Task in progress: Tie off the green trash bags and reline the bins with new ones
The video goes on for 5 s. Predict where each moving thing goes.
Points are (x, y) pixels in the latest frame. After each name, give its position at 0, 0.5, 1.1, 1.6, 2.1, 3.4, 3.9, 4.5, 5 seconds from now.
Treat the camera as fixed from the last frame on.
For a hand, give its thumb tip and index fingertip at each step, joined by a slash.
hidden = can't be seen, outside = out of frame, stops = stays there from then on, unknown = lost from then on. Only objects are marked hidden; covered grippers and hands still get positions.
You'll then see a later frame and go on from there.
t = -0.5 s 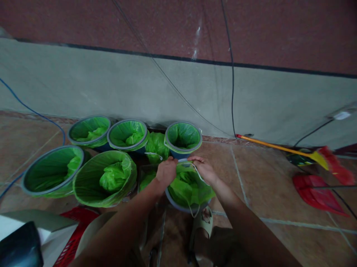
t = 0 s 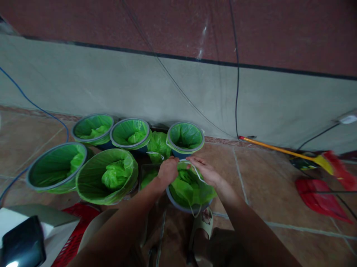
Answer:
green trash bag with white drawstring: (190, 188) (189, 189) (191, 187) (188, 186) (182, 182) (188, 191) stops
left hand: (173, 167)/(178, 165) (178, 172)/(185, 169) (184, 172)/(186, 164) (191, 156)/(193, 163) (176, 144)/(177, 151) (204, 183)/(204, 187) (198, 168)/(197, 177) (194, 168)/(197, 171) (199, 164)/(200, 164)
right hand: (189, 159)/(186, 160) (193, 167)/(188, 163) (194, 159)/(190, 156) (202, 156)/(198, 153) unknown

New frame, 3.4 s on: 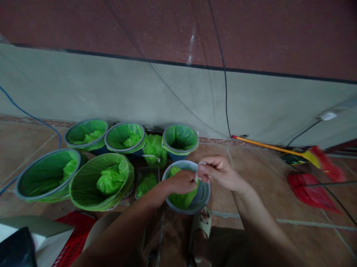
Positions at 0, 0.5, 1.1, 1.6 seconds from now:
left hand: (198, 182)/(198, 186) (192, 167)/(192, 177) (188, 168)/(192, 170) (192, 164)/(193, 164)
right hand: (199, 164)/(204, 177) (193, 163)/(193, 161) (190, 166)/(188, 167) (190, 165)/(188, 166)

